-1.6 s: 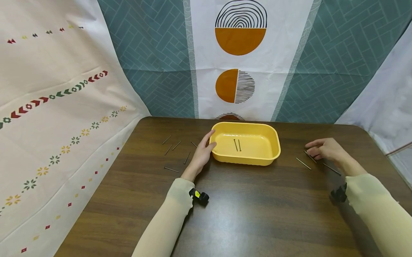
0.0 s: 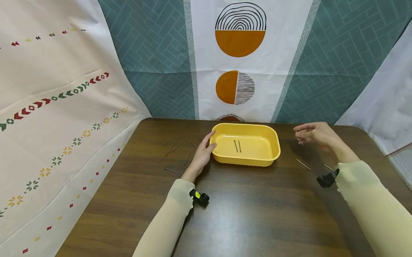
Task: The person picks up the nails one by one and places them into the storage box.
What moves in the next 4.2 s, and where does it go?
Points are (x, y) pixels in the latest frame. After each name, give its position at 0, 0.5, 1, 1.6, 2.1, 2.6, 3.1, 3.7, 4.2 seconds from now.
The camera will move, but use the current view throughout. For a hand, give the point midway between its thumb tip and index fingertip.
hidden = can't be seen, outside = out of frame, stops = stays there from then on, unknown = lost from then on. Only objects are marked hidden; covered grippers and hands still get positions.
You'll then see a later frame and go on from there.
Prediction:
thin metal nail: (299, 137) (290, 134) (282, 133) (270, 135) (261, 139) (250, 141) (243, 143) stops
right hand: (292, 132) (283, 129) (275, 125) (262, 127) (250, 132) (244, 135) (240, 137) (240, 141) (240, 141)

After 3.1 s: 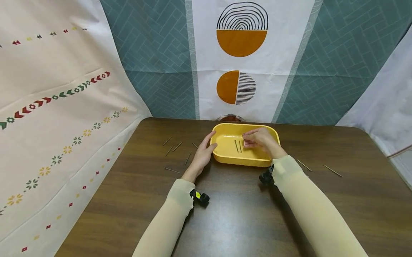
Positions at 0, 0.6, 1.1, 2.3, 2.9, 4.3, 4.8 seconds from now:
right hand: (241, 137) (241, 141) (241, 142) (241, 141) (242, 136) (287, 125) (308, 129)

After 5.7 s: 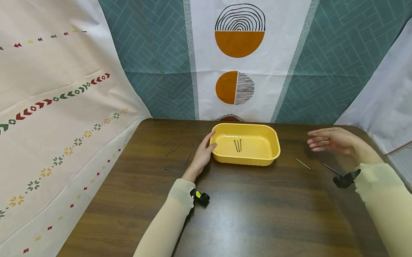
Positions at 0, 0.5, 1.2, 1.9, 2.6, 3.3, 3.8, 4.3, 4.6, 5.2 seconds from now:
thin metal nail: (303, 164) (303, 164) (303, 164) (302, 162) (301, 156) (300, 150) (288, 137) (276, 136) (272, 137) (260, 141)
right hand: (311, 134) (304, 142) (300, 151) (298, 158) (297, 154) (295, 147) (281, 132) (269, 130) (265, 131) (252, 134)

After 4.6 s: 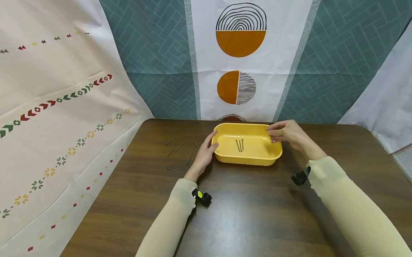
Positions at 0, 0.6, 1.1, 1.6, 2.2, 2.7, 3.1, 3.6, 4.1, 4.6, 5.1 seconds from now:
thin metal nail: (274, 137) (261, 140) (254, 143) (248, 144) stops
right hand: (266, 130) (253, 134) (249, 137) (245, 139) (243, 141) (242, 141) (242, 141) (243, 141) (242, 141) (244, 137) (248, 132)

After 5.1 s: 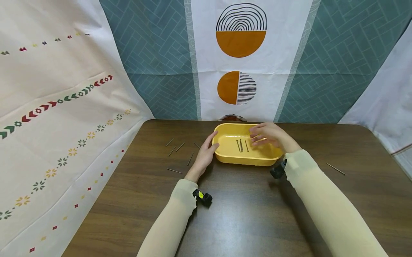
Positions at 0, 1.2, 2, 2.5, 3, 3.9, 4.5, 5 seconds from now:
right hand: (249, 132) (299, 120) (335, 132) (344, 140) (340, 149) (329, 160) (329, 165) (328, 161)

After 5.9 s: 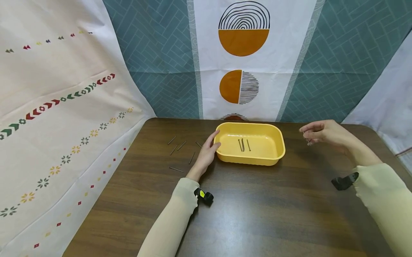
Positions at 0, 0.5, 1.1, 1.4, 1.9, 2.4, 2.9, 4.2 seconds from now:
thin metal nail: (307, 136) (277, 133) (262, 137) (257, 139) (248, 143) stops
right hand: (300, 133) (268, 128) (251, 131) (246, 134) (244, 138) (244, 139) (244, 139) (244, 135)

